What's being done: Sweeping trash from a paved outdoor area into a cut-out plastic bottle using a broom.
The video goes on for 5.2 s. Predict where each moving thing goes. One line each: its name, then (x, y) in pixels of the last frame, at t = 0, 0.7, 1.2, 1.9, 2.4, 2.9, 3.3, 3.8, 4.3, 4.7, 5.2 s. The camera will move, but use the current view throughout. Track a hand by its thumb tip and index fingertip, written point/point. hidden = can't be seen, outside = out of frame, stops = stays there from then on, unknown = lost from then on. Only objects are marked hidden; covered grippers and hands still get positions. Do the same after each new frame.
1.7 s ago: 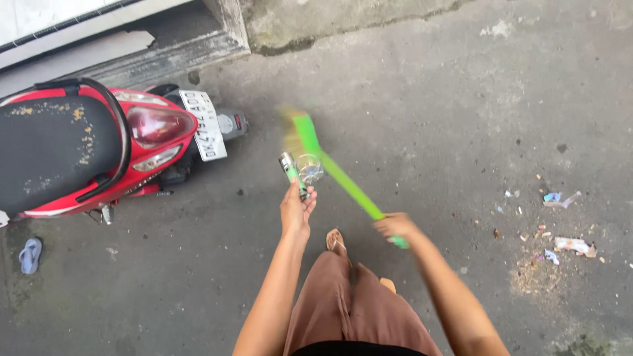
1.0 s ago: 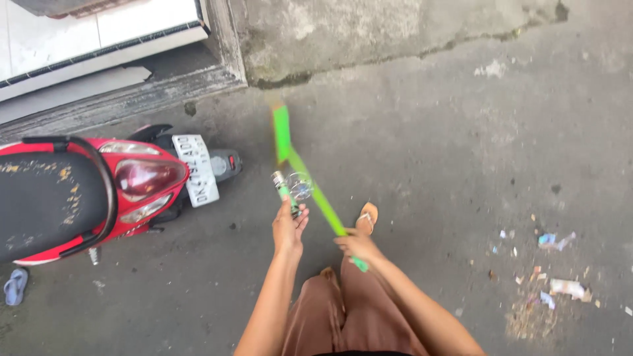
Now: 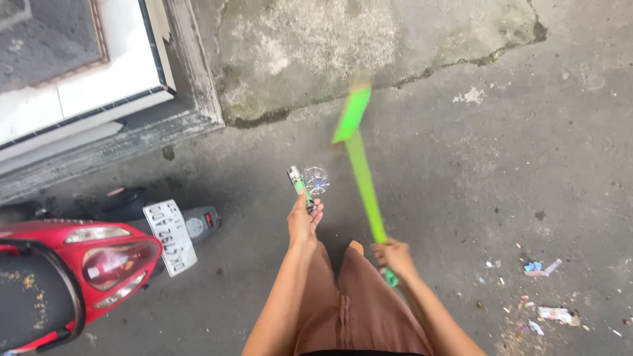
green broom: (362, 176) (437, 188) (297, 168) (292, 148) (412, 166) (344, 182) (433, 253) (359, 226) (349, 266) (275, 243) (408, 233)
small green tube and clear plastic cup: (308, 184) (288, 171) (265, 170) (257, 156) (256, 146) (322, 137) (357, 143) (385, 147) (400, 134) (396, 137) (410, 151)
left hand: (301, 192)/(310, 195) (281, 177)/(291, 183) (257, 176)/(269, 180) (247, 162)/(258, 168) (246, 150)/(255, 158) (309, 136)/(318, 147) (346, 139)/(351, 151) (379, 139)/(372, 151) (396, 125)/(388, 136) (393, 128)/(383, 137) (410, 141)/(397, 147)
right hand: (378, 247)/(373, 243) (394, 244)/(394, 254) (319, 215)/(319, 215) (297, 215)/(297, 210) (398, 214)/(397, 216) (335, 269)/(340, 262) (363, 288)/(367, 292) (308, 273)/(312, 272) (253, 240)/(262, 256) (282, 221)/(283, 219) (323, 195)/(330, 207)

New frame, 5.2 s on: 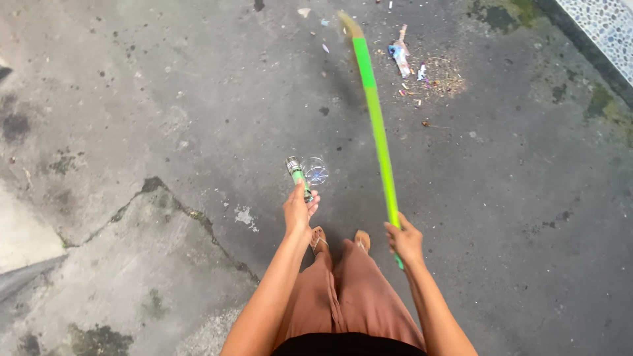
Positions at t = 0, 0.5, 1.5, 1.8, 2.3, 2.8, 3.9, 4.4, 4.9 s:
green broom: (378, 129) (419, 178) (389, 120) (348, 93) (458, 132) (331, 77) (374, 89) (347, 126) (416, 87)
small green tube and clear plastic cup: (307, 174) (312, 155) (314, 120) (330, 109) (336, 111) (340, 99) (346, 84) (335, 83) (350, 67)
pile of paper scraps and debris: (415, 69) (415, 69) (415, 69) outside (312, 2) outside outside stops
left hand: (299, 181)/(308, 185) (305, 161)/(314, 166) (307, 124)/(315, 132) (323, 114)/(329, 122) (330, 114)/(335, 123) (334, 103)/(338, 112) (339, 86)/(343, 97) (326, 85)/(332, 95) (342, 69)/(346, 81)
right hand: (386, 226)/(393, 211) (393, 209)/(392, 209) (369, 174)/(371, 174) (379, 178)/(384, 163) (425, 171)/(425, 171) (360, 165)/(367, 150) (372, 190)/(386, 176) (323, 180)/(318, 178) (400, 175)/(406, 166)

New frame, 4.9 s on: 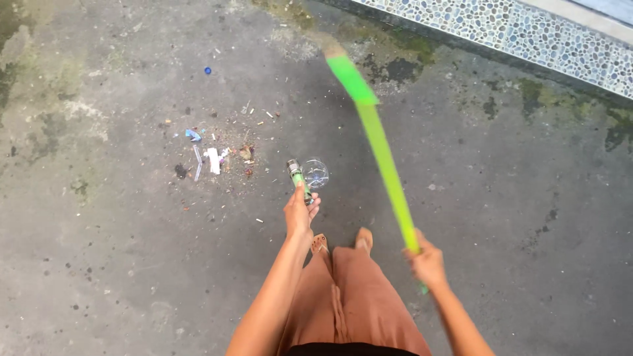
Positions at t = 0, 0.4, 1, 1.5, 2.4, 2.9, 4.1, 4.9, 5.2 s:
green broom: (382, 153) (422, 163) (402, 131) (389, 124) (438, 120) (369, 113) (301, 75) (367, 139) (273, 189)
small green tube and clear plastic cup: (307, 176) (304, 178) (310, 158) (299, 168) (298, 166) (299, 147) (273, 155) (246, 165) (240, 171)
left hand: (300, 184)/(309, 188) (298, 186)/(308, 191) (304, 165)/(312, 167) (293, 176)/(301, 178) (292, 174)/(302, 176) (293, 157)/(303, 159) (270, 164)/(280, 162) (244, 176)/(257, 171) (240, 183)/(251, 178)
right hand: (405, 249)/(408, 234) (406, 210)/(404, 211) (424, 222)/(427, 210) (383, 178)/(377, 186) (413, 160)/(414, 161) (390, 198)/(395, 178) (320, 129)/(320, 132) (379, 190)/(375, 193) (328, 212)/(326, 209)

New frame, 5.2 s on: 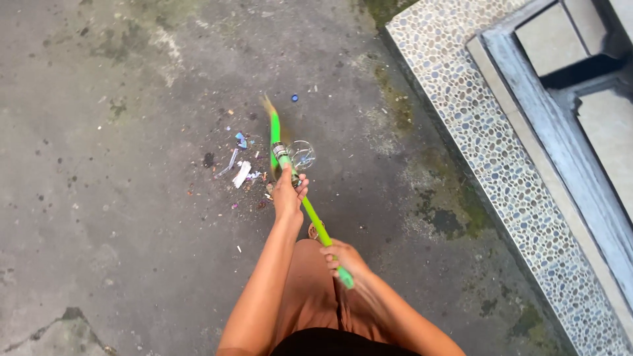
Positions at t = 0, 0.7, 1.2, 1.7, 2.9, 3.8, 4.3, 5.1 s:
green broom: (300, 193) (378, 170) (345, 124) (347, 107) (348, 236) (353, 218) (318, 122) (305, 168)
small green tube and clear plastic cup: (294, 158) (294, 173) (299, 172) (312, 175) (294, 182) (297, 188) (296, 189) (292, 198)
pile of paper scraps and debris: (245, 171) (245, 171) (245, 171) (245, 171) (245, 171) (245, 171) (248, 123) (243, 118)
blue bottle cap: (295, 98) (295, 98) (203, 76) (193, 141) stops
left hand: (286, 166)/(295, 171) (289, 181)/(298, 183) (296, 183)/(304, 182) (311, 185)/(317, 182) (295, 192)/(304, 188) (299, 198)/(307, 194) (295, 198)/(304, 193) (293, 207)/(302, 202)
right hand: (324, 251)/(323, 246) (370, 219)/(368, 219) (393, 200)/(391, 177) (384, 141)/(385, 137) (408, 222)/(396, 221) (423, 200)/(407, 202) (388, 155)/(379, 143) (361, 157)/(360, 159)

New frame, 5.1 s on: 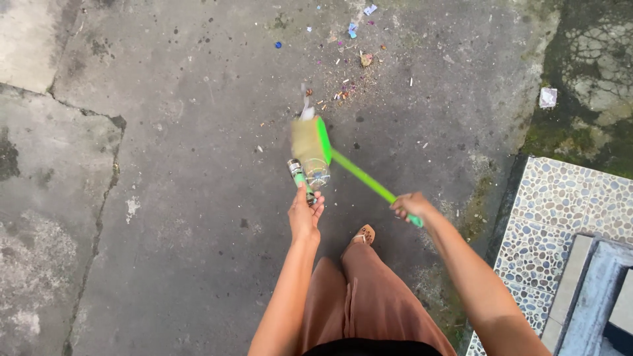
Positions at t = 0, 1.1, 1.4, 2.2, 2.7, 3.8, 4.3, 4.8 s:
green broom: (346, 164) (388, 131) (331, 173) (388, 124) (305, 246) (296, 181) (375, 132) (394, 123)
small green tube and clear plastic cup: (309, 177) (292, 178) (275, 173) (269, 178) (264, 176) (237, 189) (238, 170) (243, 146)
pile of paper scraps and debris: (344, 77) (374, 51) (387, 54) (373, 60) (354, 82) (354, 82) (333, 86) (338, 48)
blue bottle cap: (278, 44) (278, 44) (278, 44) (278, 44) (278, 44) (278, 44) (310, 16) outside
left hand: (301, 184)/(311, 188) (284, 187)/(296, 190) (268, 183)/(281, 185) (261, 188)/(275, 189) (258, 185)/(271, 186) (229, 197)/(243, 197) (232, 179)/(246, 181) (234, 153)/(247, 157)
right hand: (394, 206)/(391, 206) (405, 196)/(406, 197) (378, 266)/(371, 249) (393, 201)/(401, 194) (364, 277)/(357, 267) (354, 213)/(352, 211) (404, 217)/(403, 207) (419, 183)/(423, 181)

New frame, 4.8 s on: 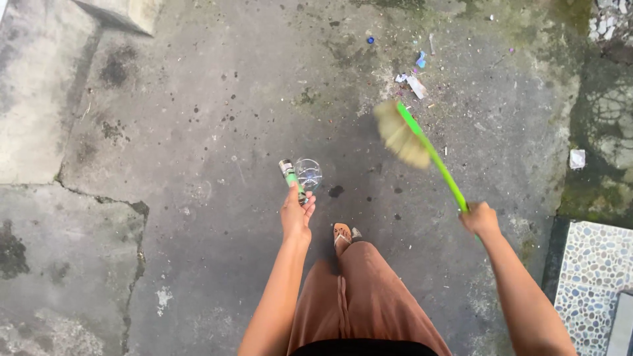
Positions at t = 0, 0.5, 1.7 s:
green broom: (433, 155) (342, 161) (430, 143)
small green tube and clear plastic cup: (301, 177) (299, 151) (344, 115)
pile of paper scraps and debris: (412, 89) (458, 20) (458, 20)
left hand: (293, 185)/(303, 189) (291, 158)/(300, 163) (335, 114)/(339, 124)
right hand: (461, 215)/(464, 213) (389, 241)/(391, 223) (408, 209)/(419, 200)

